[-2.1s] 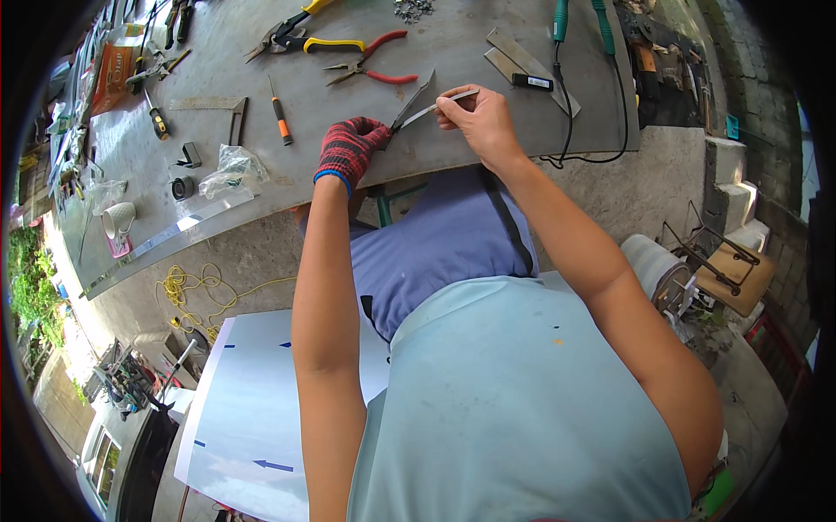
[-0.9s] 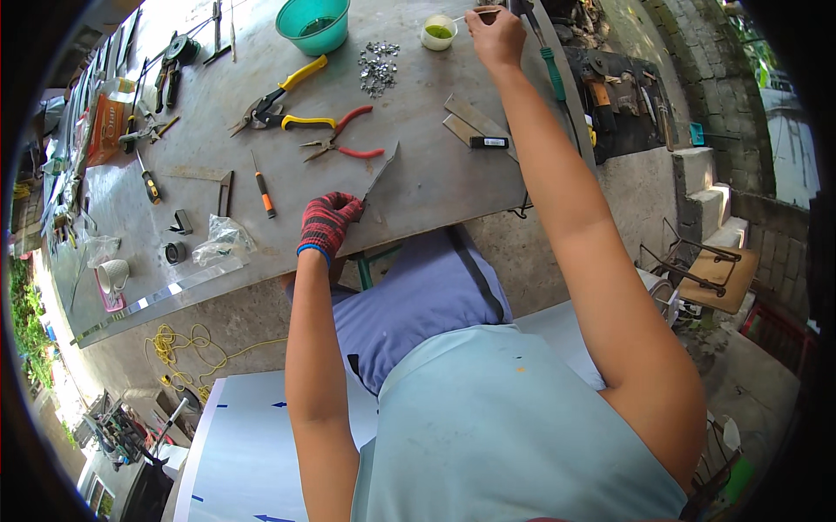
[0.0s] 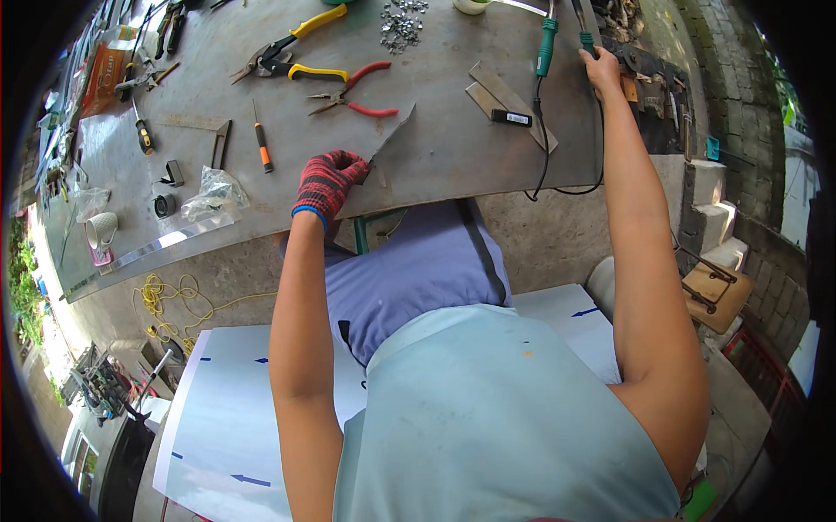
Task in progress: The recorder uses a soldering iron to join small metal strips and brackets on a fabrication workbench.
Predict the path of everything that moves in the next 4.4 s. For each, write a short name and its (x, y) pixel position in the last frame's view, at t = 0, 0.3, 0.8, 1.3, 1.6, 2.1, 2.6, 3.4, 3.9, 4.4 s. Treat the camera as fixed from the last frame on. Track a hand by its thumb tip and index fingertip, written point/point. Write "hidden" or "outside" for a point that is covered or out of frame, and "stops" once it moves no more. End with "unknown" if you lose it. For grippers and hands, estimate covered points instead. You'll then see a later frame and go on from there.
green-handled soldering iron: (585, 38) (627, 41) (472, 135) (454, 134) stops
right hand: (580, 48)/(591, 45) (617, 53)/(626, 44) (510, 131)/(502, 113) (492, 131)/(483, 113) (491, 130)/(481, 112) (489, 129)/(479, 111) (486, 129)/(478, 113) (481, 131)/(480, 119) (480, 130)/(472, 115) (480, 131)/(472, 116)

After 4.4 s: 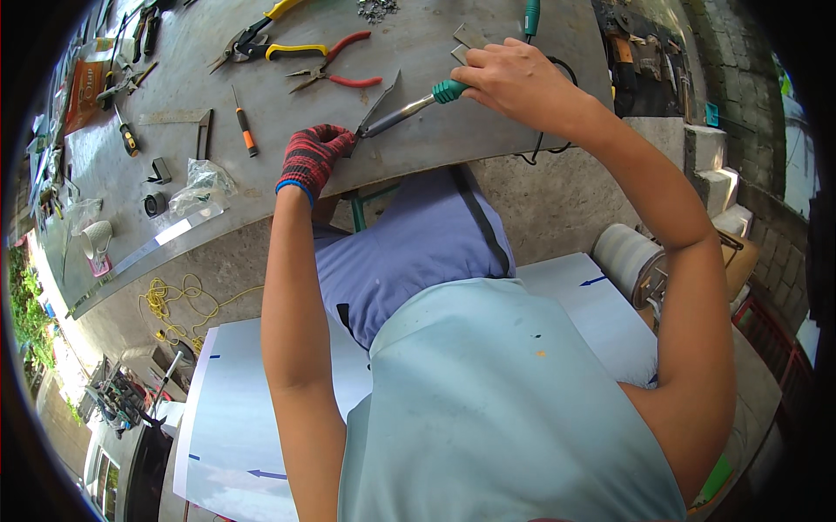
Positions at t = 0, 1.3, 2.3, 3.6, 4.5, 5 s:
angled sheet-metal bracket: (376, 106) (376, 106) (371, 110) (377, 109) (374, 127) (376, 121)
green-handled soldering iron: (438, 94) (438, 94) (483, 80) outside stops
left hand: (350, 138)/(346, 137) (350, 137)/(347, 136) (350, 136)/(347, 135) (352, 138)/(349, 138) (366, 192)/(372, 179) (344, 200)/(349, 186)
right hand: (470, 91)/(460, 76) (472, 90)/(462, 76) (518, 89)/(515, 67) (558, 8)/(574, 3) (365, 162)/(385, 144) (363, 153)/(384, 145)

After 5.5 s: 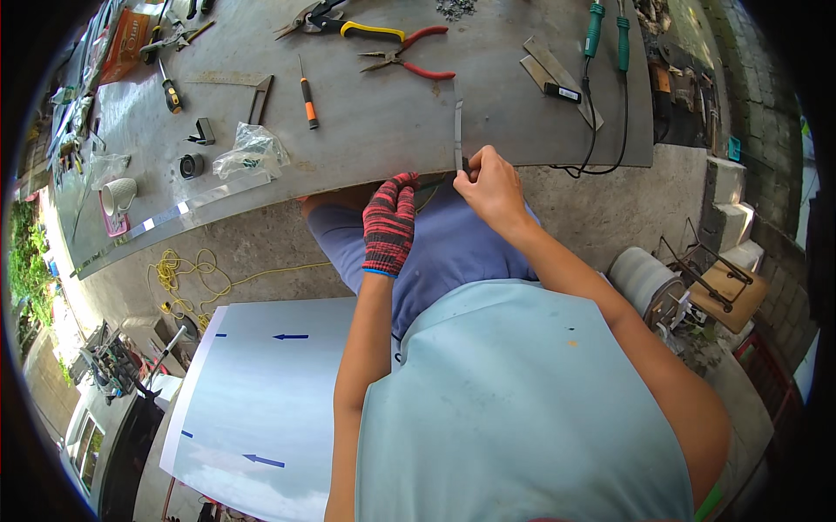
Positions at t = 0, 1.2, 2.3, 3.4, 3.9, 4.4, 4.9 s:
angled sheet-metal bracket: (458, 133) (393, 131) (394, 132) (390, 132) (393, 133) stops
small solder piece: hidden (488, 120) (462, 120) (417, 127) hidden hidden hidden
left hand: (406, 189)/(410, 177) (387, 139)/(381, 149) (403, 138)/(388, 152) (403, 136)/(389, 150) (402, 138)/(388, 153) (379, 146)/(370, 142) (382, 148)/(375, 129)
right hand: (461, 173)/(477, 167) (499, 110)/(497, 105) (468, 125)/(469, 114) (428, 135)/(429, 122) (503, 12)/(507, 13) outside outside

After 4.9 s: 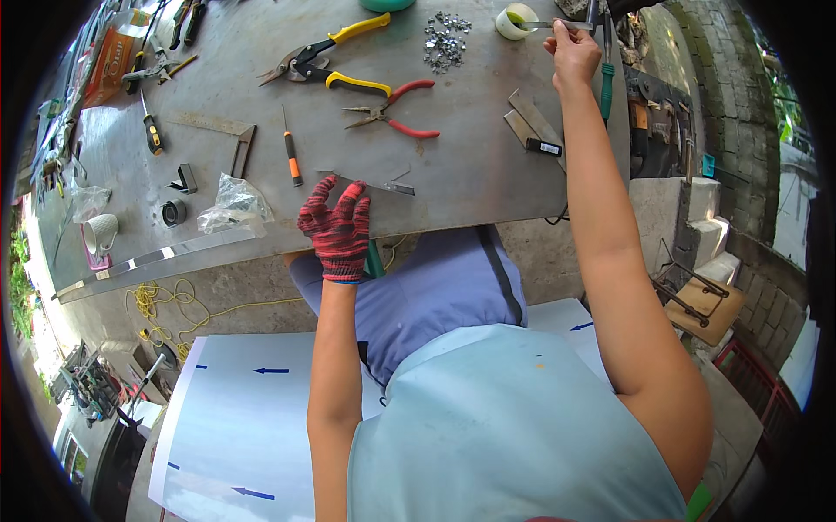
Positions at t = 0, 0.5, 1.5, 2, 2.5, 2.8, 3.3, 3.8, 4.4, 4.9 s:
angled sheet-metal bracket: (376, 184) (385, 186) (392, 182) (392, 181) (392, 180) (392, 181) (392, 181) (392, 180) (388, 182) (393, 173)
thin metal flux applicator strip: (556, 25) (568, 28) (429, 187) (420, 189) (414, 196) (419, 193) (510, 115) (550, 20) (552, 29) (552, 29)
green-handled soldering iron: (609, 68) (609, 68) (609, 68) (609, 68) (609, 68) (609, 68) (609, 68) (609, 68) (601, 66) (626, 105)
left hand: (363, 203)/(356, 186) (368, 192)/(367, 176) (373, 188)/(373, 181) (376, 192)/(376, 183) (378, 192)/(377, 184) (378, 194)/(377, 185) (379, 194)/(376, 187) (375, 194)/(372, 188) (373, 193)/(369, 188) (376, 186)/(376, 181)
right hand: (555, 21)/(553, 26) (574, 26)/(571, 28) (437, 181)/(430, 174) (432, 182)/(425, 176) (426, 191)/(420, 183) (433, 187)/(425, 179) (532, 101)/(526, 92) (547, 15)/(538, 22) (587, 86)/(603, 81) (630, 132)/(636, 113)

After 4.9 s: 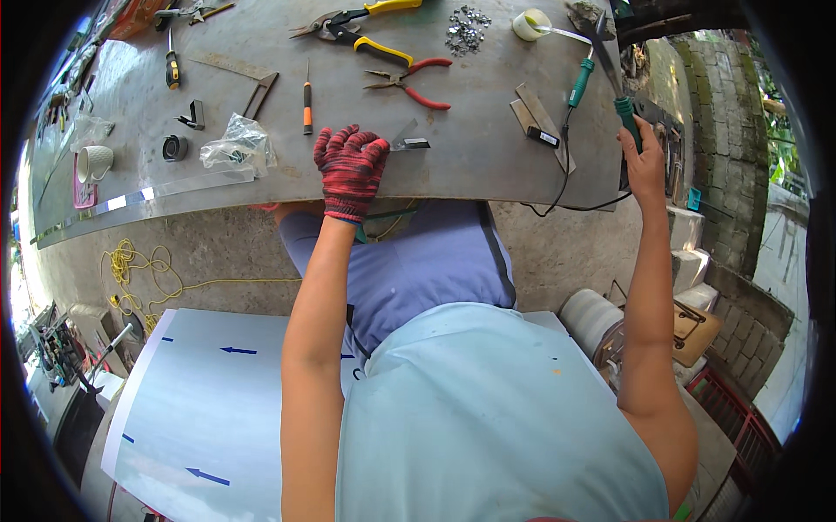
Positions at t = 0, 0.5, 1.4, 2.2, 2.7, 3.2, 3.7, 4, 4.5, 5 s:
green-handled soldering iron: (623, 102) (513, 169) (500, 162) (500, 165) stops
left hand: (382, 152)/(384, 146) (386, 150)/(388, 145) (389, 151)/(391, 146) (398, 154)/(400, 149) stops
right hand: (624, 130)/(631, 116) (546, 185)/(539, 159) (539, 176)/(530, 153) (537, 181)/(527, 155) (538, 181)/(528, 156) (537, 184)/(528, 159) stops

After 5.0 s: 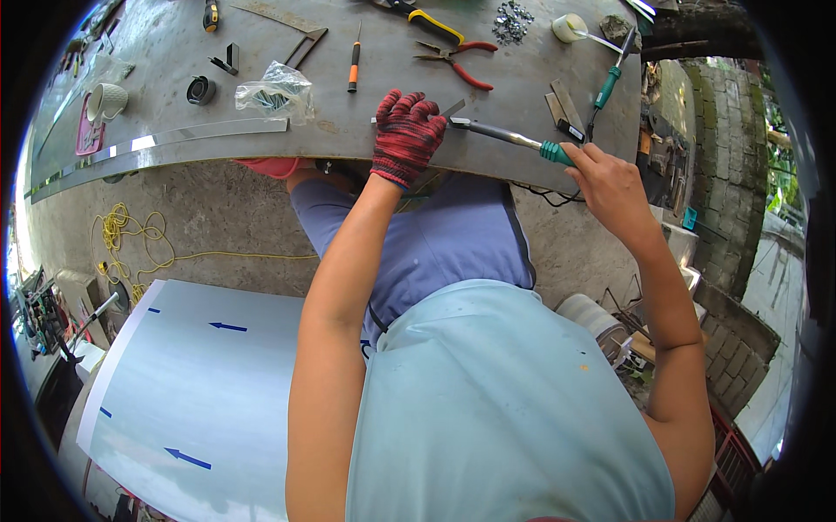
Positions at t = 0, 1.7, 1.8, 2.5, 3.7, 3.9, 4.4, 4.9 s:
green-handled soldering iron: (543, 147) (543, 148) (543, 148) (543, 145) (543, 144) (545, 145) (608, 139) (660, 118)
right hand: (572, 171)/(569, 148) (573, 170)/(569, 148) (573, 171)/(569, 148) (572, 165)/(570, 146) (573, 165)/(570, 145) (577, 166)/(572, 145) (623, 167)/(623, 148) (648, 140)/(661, 133)

